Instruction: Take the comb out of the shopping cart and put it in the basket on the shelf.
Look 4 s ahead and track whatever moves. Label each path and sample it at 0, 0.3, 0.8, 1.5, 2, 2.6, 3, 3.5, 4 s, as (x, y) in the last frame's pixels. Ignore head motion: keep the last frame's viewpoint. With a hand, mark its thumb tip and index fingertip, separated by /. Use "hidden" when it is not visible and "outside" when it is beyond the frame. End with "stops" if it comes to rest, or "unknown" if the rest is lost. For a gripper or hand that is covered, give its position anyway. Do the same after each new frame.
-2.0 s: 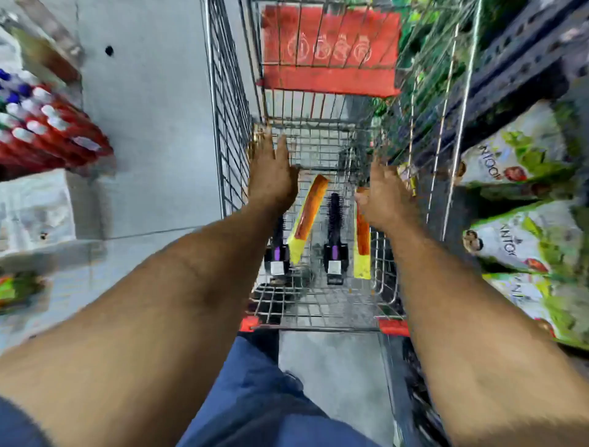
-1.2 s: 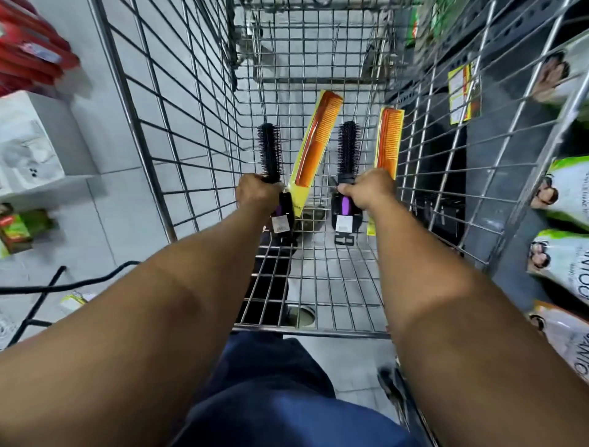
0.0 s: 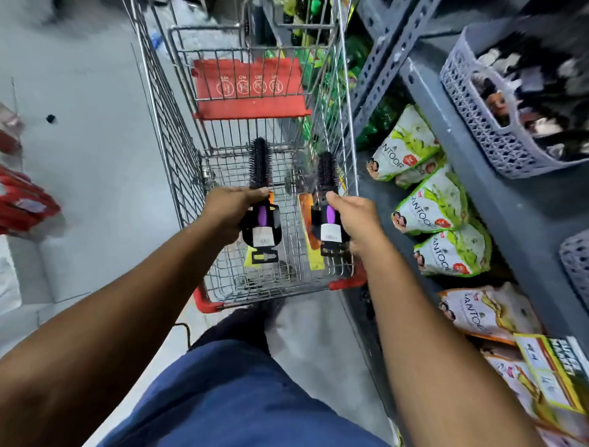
black and purple round hairbrush: (261, 200) (302, 197) (551, 294) outside outside outside outside outside outside
black and purple round hairbrush: (329, 203) (381, 213) outside outside outside outside outside outside outside
left hand: (269, 195)/(266, 198) (318, 190)/(312, 193) (581, 298)/(573, 309) outside outside outside outside outside outside
right hand: (323, 195)/(324, 206) (381, 198)/(374, 210) outside outside outside outside outside outside outside

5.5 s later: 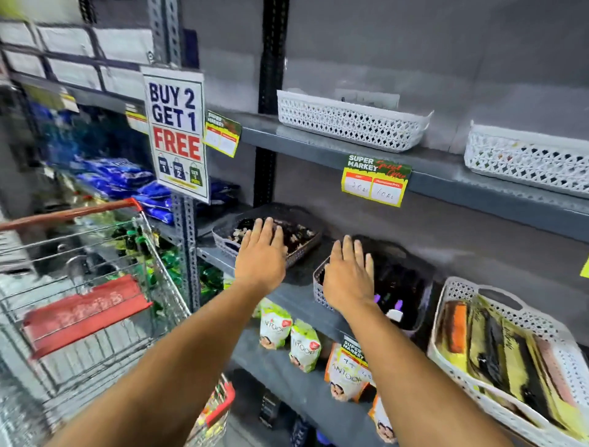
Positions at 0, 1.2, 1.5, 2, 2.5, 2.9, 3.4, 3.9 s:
orange comb on yellow card: hidden (129, 432) (129, 432) (133, 429) (126, 428) (120, 406) (130, 365) (270, 309)
orange comb on yellow card: hidden (189, 400) (189, 400) (184, 394) (178, 397) (163, 383) (182, 345) (303, 306)
left hand: (276, 247)/(271, 225) (97, 402)/(83, 408) (117, 423)/(106, 432) (132, 438)/(127, 441) (131, 425)/(123, 439) (125, 404)/(118, 408) (139, 355)/(136, 358) (274, 300)/(275, 301)
right hand: (325, 265)/(335, 239) (161, 368)/(160, 362) (175, 389)/(178, 390) (184, 400)/(192, 400) (177, 399)/(183, 400) (160, 382)/(161, 388) (180, 337)/(178, 343) (300, 296)/(299, 299)

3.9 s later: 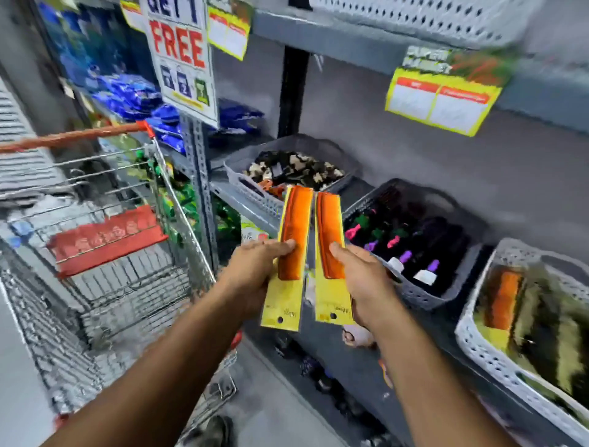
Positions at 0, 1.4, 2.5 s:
orange comb on yellow card: (290, 256) (545, 309) (554, 331)
orange comb on yellow card: (331, 257) outside outside
left hand: (296, 246)/(298, 247) (538, 296)/(538, 303) (534, 315)/(531, 306)
right hand: (329, 245)/(327, 248) outside outside

